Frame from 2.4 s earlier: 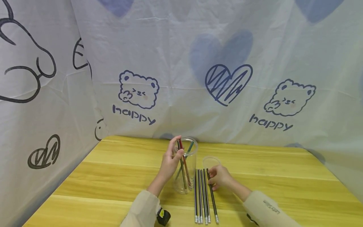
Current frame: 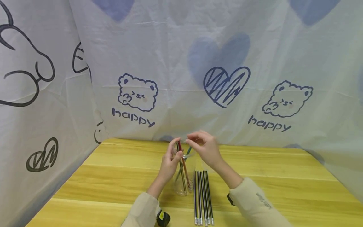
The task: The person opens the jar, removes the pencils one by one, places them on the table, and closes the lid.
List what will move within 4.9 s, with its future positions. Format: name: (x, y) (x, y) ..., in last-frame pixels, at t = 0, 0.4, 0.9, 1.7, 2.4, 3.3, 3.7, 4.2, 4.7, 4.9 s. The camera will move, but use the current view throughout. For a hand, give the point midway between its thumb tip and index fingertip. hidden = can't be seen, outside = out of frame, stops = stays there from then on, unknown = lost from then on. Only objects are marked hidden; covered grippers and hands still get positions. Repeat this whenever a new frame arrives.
black pencil with silver end: (181, 168) (181, 168) (181, 168) (182, 168) (182, 169) (181, 169) (180, 165) (182, 160) (188, 148) (194, 143)
right hand: (185, 138) (179, 143) (177, 144) (177, 144) (178, 146) (178, 147) (180, 141) (184, 137) (192, 128) (196, 124)

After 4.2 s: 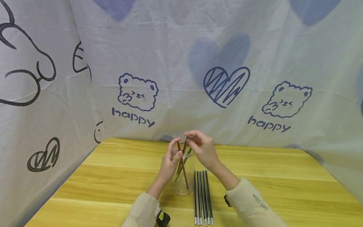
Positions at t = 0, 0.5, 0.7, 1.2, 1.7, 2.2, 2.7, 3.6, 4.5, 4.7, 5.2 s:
black pencil with silver end: (182, 160) (188, 148) (195, 143) (201, 137) (207, 131) (215, 128) (218, 128) (218, 137) (216, 152) (216, 155) (216, 167)
right hand: (185, 137) (192, 128) (196, 124) (202, 123) (211, 118) (221, 115) (225, 115) (224, 122) (220, 136) (219, 138) (215, 146)

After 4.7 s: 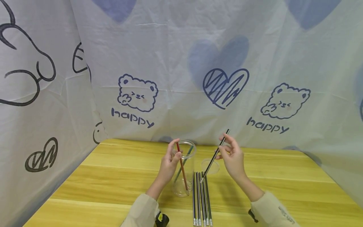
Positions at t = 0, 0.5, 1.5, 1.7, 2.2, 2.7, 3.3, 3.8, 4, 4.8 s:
black pencil with silver end: (215, 156) (215, 168) (214, 187) (214, 190) (213, 195) (212, 196) stops
right hand: (218, 139) (215, 147) (209, 164) (209, 167) (207, 171) (206, 176) (205, 179) (206, 179) (206, 179) (204, 157)

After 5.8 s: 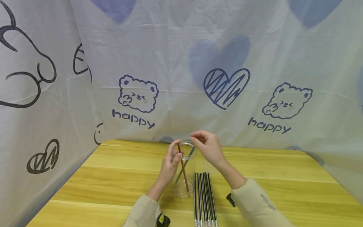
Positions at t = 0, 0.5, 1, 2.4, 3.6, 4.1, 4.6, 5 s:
red pencil: (184, 168) (184, 168) (184, 168) (184, 170) (192, 147) (199, 140) (207, 132) (215, 127)
right hand: (189, 137) (181, 141) (180, 145) (181, 147) (192, 125) (201, 123) (214, 113) (224, 110)

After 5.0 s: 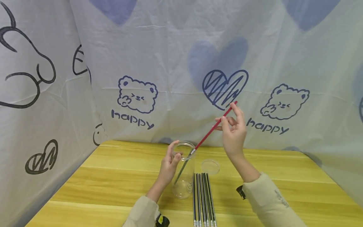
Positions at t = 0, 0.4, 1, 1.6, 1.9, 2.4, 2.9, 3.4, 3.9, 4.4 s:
red pencil: (214, 127) (217, 130) (215, 142) (216, 154) (216, 159) (216, 167) (216, 177) (217, 184) (217, 192) (216, 196)
right hand: (223, 110) (224, 112) (220, 123) (219, 134) (219, 139) (216, 145) (213, 152) (212, 160) (211, 167) (209, 174)

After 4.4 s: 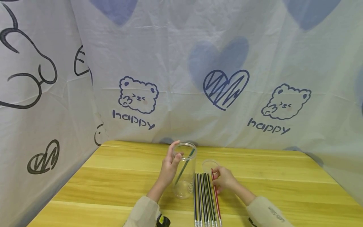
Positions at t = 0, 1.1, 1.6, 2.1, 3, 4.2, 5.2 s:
right hand: (210, 174) (209, 179) (209, 176) (207, 167) (204, 147) (191, 149) (185, 148)

